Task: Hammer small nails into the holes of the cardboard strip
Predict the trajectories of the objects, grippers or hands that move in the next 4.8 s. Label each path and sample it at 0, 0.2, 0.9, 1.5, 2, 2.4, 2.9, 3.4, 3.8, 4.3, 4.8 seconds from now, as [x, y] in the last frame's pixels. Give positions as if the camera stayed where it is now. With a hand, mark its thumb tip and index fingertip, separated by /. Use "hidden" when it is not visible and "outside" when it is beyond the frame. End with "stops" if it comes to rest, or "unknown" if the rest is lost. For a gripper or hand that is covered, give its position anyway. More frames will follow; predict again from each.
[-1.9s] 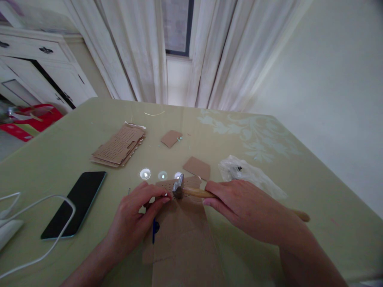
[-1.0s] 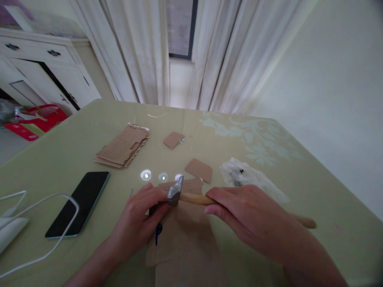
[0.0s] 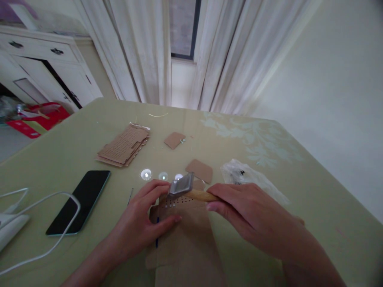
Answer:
hammer with wooden handle: [205, 196] [200, 203] [204, 198] [208, 200] [208, 210] [208, 211] [210, 211] [209, 209] [233, 155] [222, 187] [217, 192]
small steel nail: hidden hidden hidden [142, 168] [175, 196] [176, 198] [176, 198] [177, 199] stops
left hand: [177, 213]/[176, 190] [176, 213]/[177, 190] [130, 190]/[126, 196] [144, 174]/[143, 163] [172, 192]/[173, 195] [177, 198]/[177, 202] [177, 196]/[177, 202] [177, 199]/[180, 203] [177, 202]/[181, 205] stops
right hand: [205, 204]/[209, 207] [204, 210]/[211, 213] [209, 202]/[214, 209] [212, 204]/[221, 212] [213, 218]/[218, 219] [212, 219]/[220, 221] [212, 218]/[218, 220] [213, 214]/[223, 218] [227, 168]/[230, 167] [211, 197]/[215, 199] [212, 200]/[218, 206]

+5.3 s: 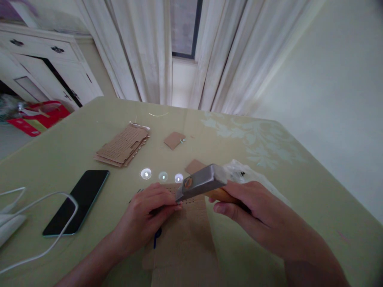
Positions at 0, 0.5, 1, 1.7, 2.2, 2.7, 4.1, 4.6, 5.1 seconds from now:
hammer with wooden handle: [219, 193] [210, 200] [214, 201] [207, 202] [208, 199] [210, 196] [218, 190] [216, 191] [219, 195]
left hand: [177, 205]/[179, 210] [176, 205]/[180, 209] [177, 207]/[179, 212] [181, 216]/[185, 191] [173, 210]/[176, 183] [133, 191]/[132, 195] [180, 200]/[183, 201] [181, 202]/[187, 203] [181, 201]/[185, 207]
right hand: [212, 203]/[213, 207] [211, 208]/[210, 209] [210, 210]/[208, 208] [208, 211]/[209, 213] [208, 208]/[210, 210] [212, 206]/[211, 207] [219, 199]/[224, 203] [216, 200]/[221, 203] [217, 204]/[218, 203]

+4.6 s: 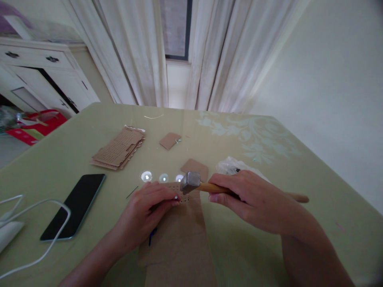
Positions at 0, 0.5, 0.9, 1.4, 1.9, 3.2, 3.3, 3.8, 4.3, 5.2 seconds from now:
hammer with wooden handle: [208, 187] [209, 190] [209, 191] [214, 185] [205, 194] [199, 198] [202, 198] [209, 172] [210, 175] [215, 175]
left hand: [175, 200]/[180, 200] [175, 199]/[180, 204] [176, 200]/[180, 204] [176, 201]/[179, 207] [177, 202]/[180, 207] [181, 214]/[181, 186] [181, 214]/[182, 186] [181, 212]/[181, 186] [139, 184]/[136, 185] [156, 179]/[159, 175]
right hand: [208, 196]/[214, 199] [207, 199]/[209, 199] [208, 200]/[212, 203] [208, 197]/[211, 200] [207, 202]/[212, 205] [204, 206]/[202, 204] [204, 207]/[203, 205] [207, 180]/[213, 187] [207, 183]/[209, 190] [213, 182]/[215, 185]

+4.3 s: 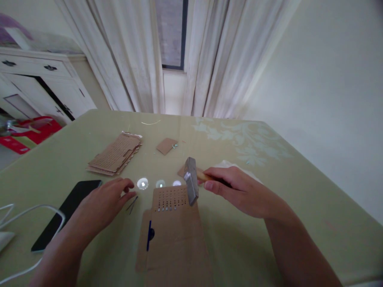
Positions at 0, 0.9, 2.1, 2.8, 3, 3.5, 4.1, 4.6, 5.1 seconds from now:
hammer with wooden handle: [205, 177] [209, 177] [209, 183] [208, 183] [206, 185] [203, 192] [204, 192] [201, 197] [201, 196]
small steel nail: hidden [159, 181] [179, 204] [180, 203] [180, 205] [179, 208] hidden hidden hidden
left hand: [135, 189]/[133, 190] [154, 182]/[156, 179] [176, 203]/[180, 208] [178, 204]/[180, 211] [177, 204]/[179, 210] [177, 206]/[179, 210] [175, 209]/[179, 212] [175, 211]/[179, 210] [182, 221]/[183, 200]
right hand: [202, 183]/[204, 192] [208, 183]/[210, 186] [204, 189]/[201, 187] [205, 190]/[201, 189] [204, 192]/[202, 192] [202, 195]/[199, 195] [202, 198]/[200, 200] [201, 201]/[197, 201] [201, 202]/[197, 203]

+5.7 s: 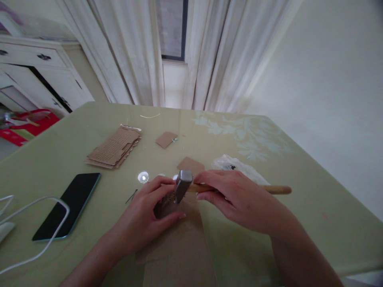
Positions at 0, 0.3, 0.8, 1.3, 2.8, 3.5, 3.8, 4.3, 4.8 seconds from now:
hammer with wooden handle: [200, 188] [199, 191] [201, 187] [206, 182] [206, 183] [211, 178] [210, 181] stops
small steel nail: hidden hidden [135, 193] [146, 174] [179, 195] [181, 197] [181, 198] hidden hidden
left hand: [180, 212]/[182, 194] [181, 211]/[183, 195] [131, 192]/[127, 195] [144, 180]/[143, 180] [177, 197]/[183, 198] [177, 198]/[180, 202] [177, 198]/[181, 202] [178, 199]/[182, 203] [177, 200]/[178, 208]
right hand: [199, 194]/[194, 195] [201, 195]/[196, 197] [201, 190]/[199, 192] [208, 185]/[206, 186] [207, 187]/[205, 187] [208, 185]/[204, 184] [209, 187]/[206, 188] [209, 189]/[207, 191] [204, 190]/[206, 192]

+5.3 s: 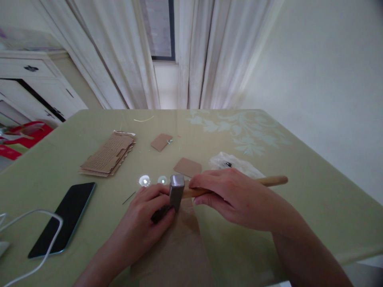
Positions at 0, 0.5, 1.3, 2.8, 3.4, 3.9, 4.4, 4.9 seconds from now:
hammer with wooden handle: [194, 193] [199, 187] [202, 182] [201, 183] [201, 185] [203, 184] [201, 188] [201, 183]
small steel nail: [129, 199] [129, 199] [135, 186] [179, 200] [179, 203] [179, 204] hidden hidden
left hand: [171, 207]/[177, 210] [179, 222]/[180, 193] [137, 192]/[136, 191] [177, 201]/[183, 202] [179, 202]/[181, 209] [178, 202]/[178, 210] [177, 204]/[179, 210] [179, 206]/[180, 211]
right hand: [196, 197]/[197, 199] [195, 194]/[195, 194] [202, 189]/[201, 188] [201, 187]/[204, 188] [202, 188]/[202, 190] [203, 190]/[201, 193] [201, 192]/[199, 193] [199, 191]/[201, 191]

